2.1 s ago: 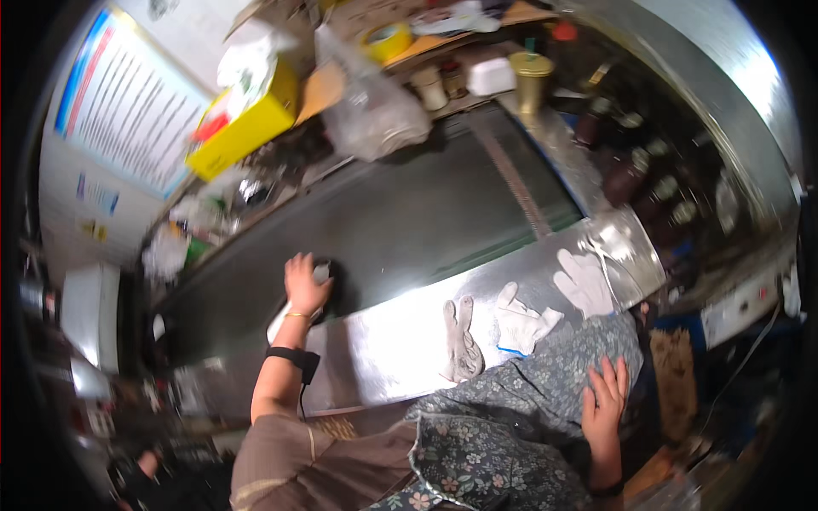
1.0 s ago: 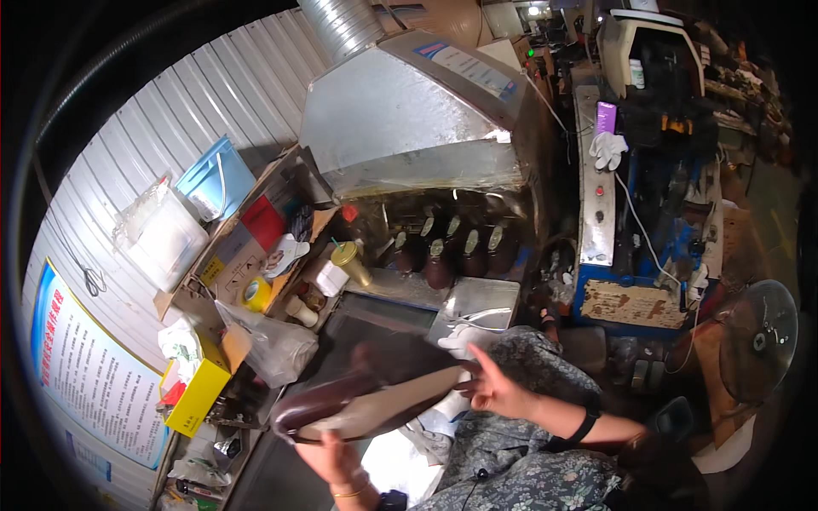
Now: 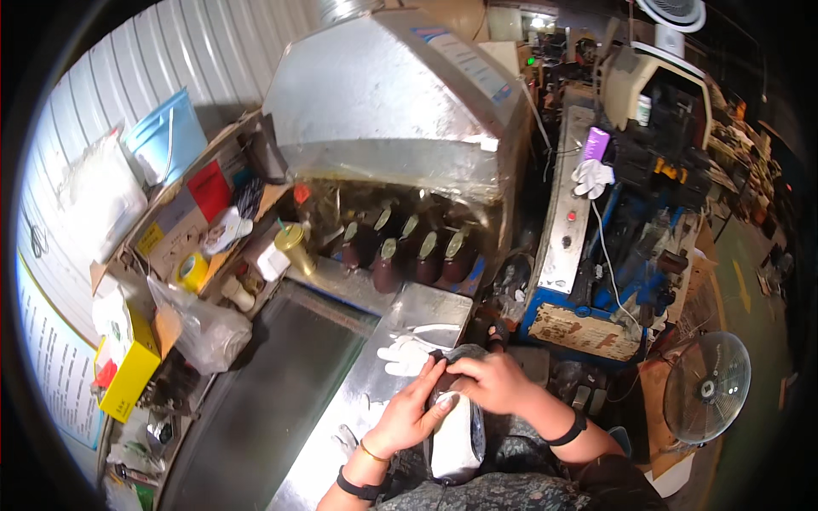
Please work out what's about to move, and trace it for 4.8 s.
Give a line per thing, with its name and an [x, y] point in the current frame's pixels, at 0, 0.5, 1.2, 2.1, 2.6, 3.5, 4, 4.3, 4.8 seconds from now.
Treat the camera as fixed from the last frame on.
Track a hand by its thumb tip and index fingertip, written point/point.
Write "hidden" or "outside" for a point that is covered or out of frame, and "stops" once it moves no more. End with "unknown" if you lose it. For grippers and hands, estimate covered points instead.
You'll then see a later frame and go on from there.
brown leather shoe on a last: [455, 424] [436, 411] [434, 419] [456, 429] [458, 426] [458, 426] [448, 422] [443, 428] [453, 428]
metal lasting pliers: [423, 333] [416, 332] [468, 324] [493, 416] [491, 407] [498, 408] [483, 415] [504, 367] [411, 330]
left hand: [450, 404]/[440, 362] [426, 409]/[425, 365] [402, 408]/[399, 384] [447, 392]/[441, 372] [461, 397]/[459, 360] [466, 401]/[464, 369] [454, 401]/[453, 371] [454, 407]/[447, 375] [445, 395]/[432, 365]
right hand: [450, 382]/[455, 372] [440, 343]/[441, 333] [473, 344]/[472, 346] [519, 426]/[501, 435] [523, 412]/[526, 435] [516, 424]/[519, 442] [478, 435]/[482, 440] [515, 389]/[517, 403] [462, 348]/[454, 343]

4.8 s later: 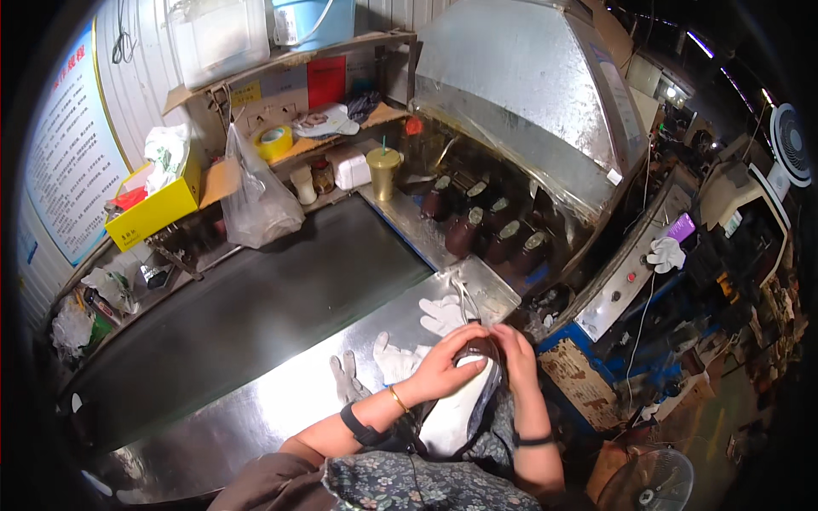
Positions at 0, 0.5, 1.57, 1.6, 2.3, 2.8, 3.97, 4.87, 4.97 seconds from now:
brown leather shoe on a last: [460, 401] [479, 417] [470, 405] [464, 404] [476, 412] [491, 427] [450, 427] [467, 425] [471, 424]
left hand: [481, 366]/[485, 333] [483, 368]/[483, 344] [456, 363]/[453, 355] [453, 367]/[445, 361] [481, 373]/[492, 346] [526, 383]/[532, 365] [481, 398]/[495, 355] [504, 397]/[505, 356] [510, 393]/[505, 352]
right hand: [503, 334]/[495, 326] [524, 378]/[494, 378] [480, 394]/[505, 367] [474, 395]/[504, 368] [498, 417]/[521, 390] [539, 370]/[519, 351] [485, 407]/[501, 363] [501, 418]/[501, 406] [505, 413]/[509, 404]

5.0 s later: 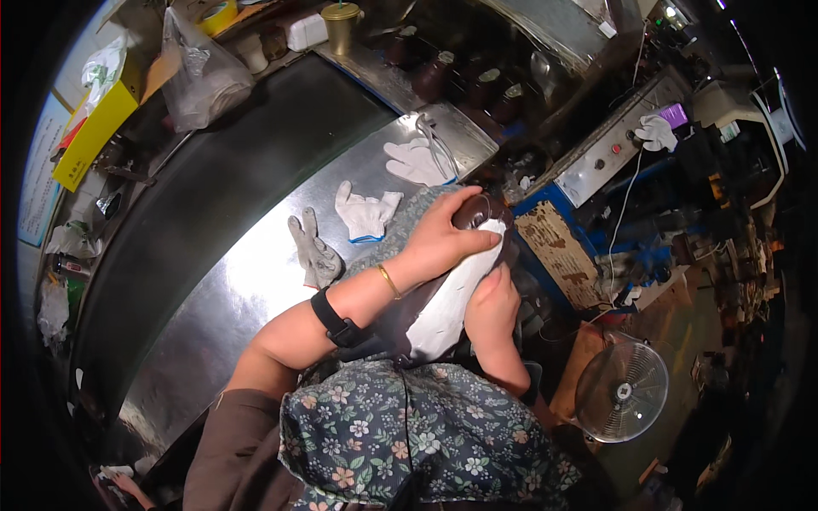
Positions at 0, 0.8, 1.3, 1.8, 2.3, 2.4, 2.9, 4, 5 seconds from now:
brown leather shoe on a last: [451, 284] [455, 298] [449, 301] [508, 319] [524, 223] [525, 147] [459, 67] [442, 74] [442, 74]
brown leather shoe on a last: hidden hidden hidden hidden hidden hidden [146, 374] [146, 374] [176, 368]
left hand: [494, 242]/[484, 195] [493, 251]/[486, 200] [485, 247]/[481, 198] [504, 316]/[531, 284] [379, 241]/[375, 209] [385, 240]/[379, 207] [392, 239]/[384, 209] [157, 315]/[147, 313] [179, 362]/[160, 386]
right hand: [489, 270]/[492, 260] [458, 313]/[477, 270] [540, 198]/[501, 184] [561, 299]/[535, 287] [574, 273]/[569, 253] [568, 195]/[561, 182] [433, 97]/[463, 80] [464, 201]/[463, 193] [464, 198]/[465, 190]

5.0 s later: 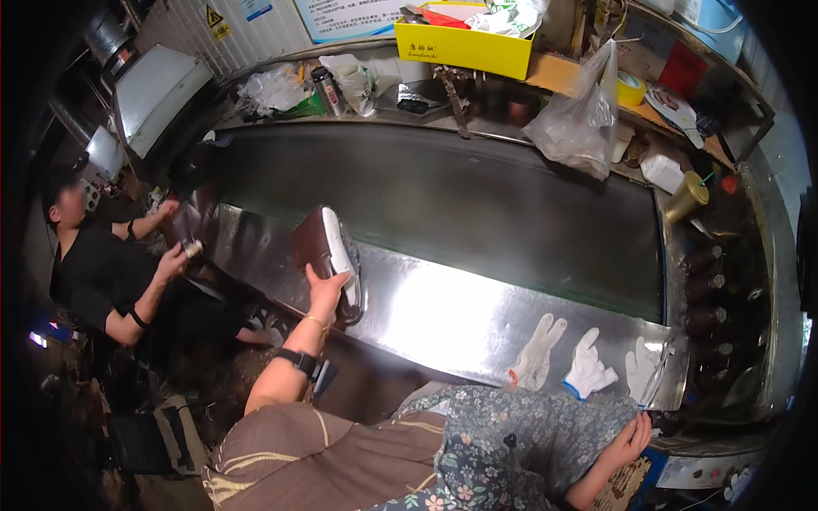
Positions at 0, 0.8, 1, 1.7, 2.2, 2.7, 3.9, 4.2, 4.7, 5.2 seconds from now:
brown leather shoe on a last: [329, 259] [638, 465] [587, 470] [584, 454] [581, 465] [575, 458] [583, 461] [583, 437] [586, 452] [578, 459]
left hand: [346, 273]/[306, 259] [560, 491]/[635, 443] [599, 488]/[657, 442] [605, 466]/[659, 412] [603, 473]/[656, 440] [629, 468]/[660, 435] [643, 463]/[665, 439] [638, 430]/[641, 414] [651, 446]/[670, 421] [652, 455]/[657, 450]
right hand: [634, 424]/[639, 418] [678, 490]/[693, 467] [633, 473]/[653, 460] [621, 457]/[653, 431] [614, 468]/[650, 452] [601, 477]/[601, 467] [595, 492]/[615, 476] [598, 464]/[621, 462] [594, 477]/[620, 467] [651, 469]/[654, 449]

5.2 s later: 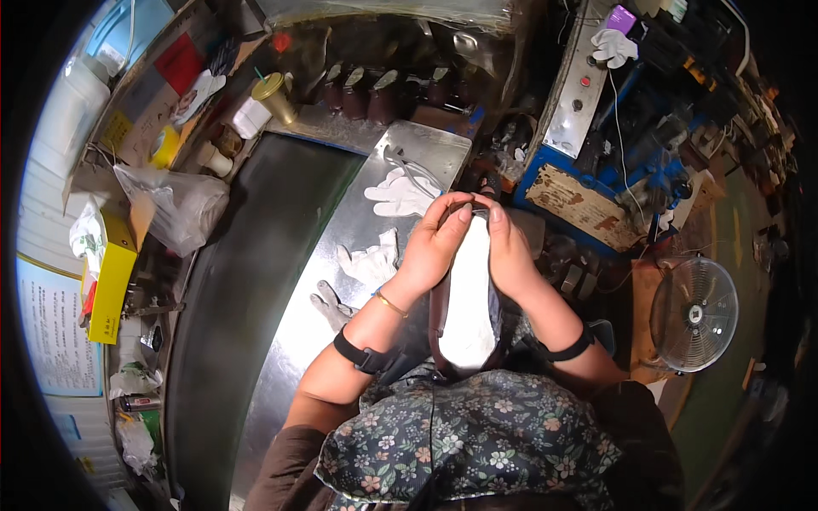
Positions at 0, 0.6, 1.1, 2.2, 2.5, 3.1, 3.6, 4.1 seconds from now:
brown leather shoe on a last: [464, 291] [465, 283] [465, 280] [478, 286] [348, 291] [340, 331] stops
metal lasting pliers: [412, 172] [412, 172] [412, 172] [412, 172] [412, 172] [422, 154] [392, 299] [390, 277]
left hand: [466, 212]/[471, 199] [466, 220]/[475, 204] [478, 228]/[475, 192] [482, 234]/[470, 196] [284, 282]/[252, 254] [308, 359]/[278, 366] [316, 361]/[279, 362] [320, 365]/[280, 367]
right hand: [492, 209]/[475, 197] [475, 215]/[465, 195] [484, 208]/[471, 186] [511, 279]/[485, 270] [451, 205]/[443, 199] [442, 165]/[443, 160] [408, 315]/[416, 324] [389, 326]/[396, 327]

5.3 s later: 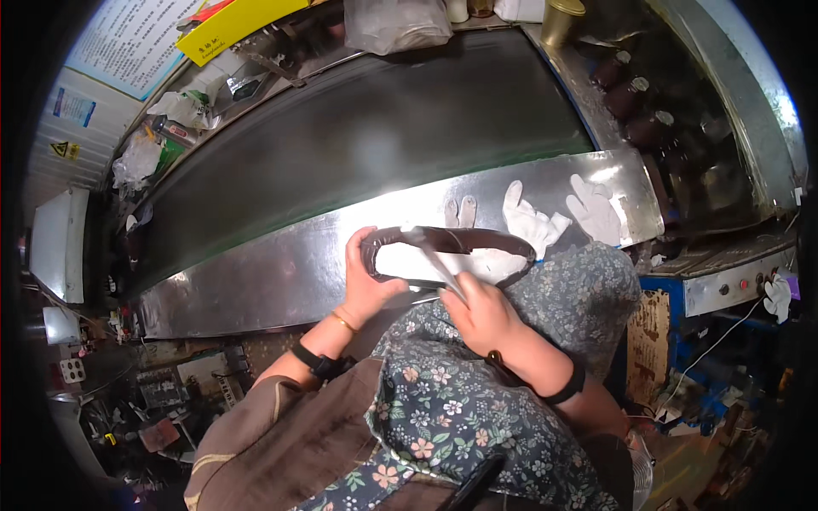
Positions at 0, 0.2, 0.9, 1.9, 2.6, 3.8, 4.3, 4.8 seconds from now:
brown leather shoe on a last: [447, 259] [444, 260] [462, 229] [670, 165] stops
metal lasting pliers: [435, 259] [437, 248] [580, 214] [575, 220] stops
gold tumbler with green straw: [560, 22] [560, 22] [560, 22] [560, 22] [559, 19] [660, 366] [626, 415] [607, 401]
left hand: [410, 283]/[367, 228] [395, 294]/[382, 225] [416, 213]/[405, 209] [666, 156]/[675, 176] [570, 30]/[565, 7] [616, 380]/[635, 401] [560, 431]/[572, 454] [589, 412]/[595, 415]
right hand: [446, 290]/[457, 290] [465, 271]/[477, 278] [524, 259]/[552, 228] [582, 289]/[585, 279] [571, 291]/[574, 279] [578, 277]/[582, 270] [582, 277]/[584, 271] [616, 298]/[619, 275]

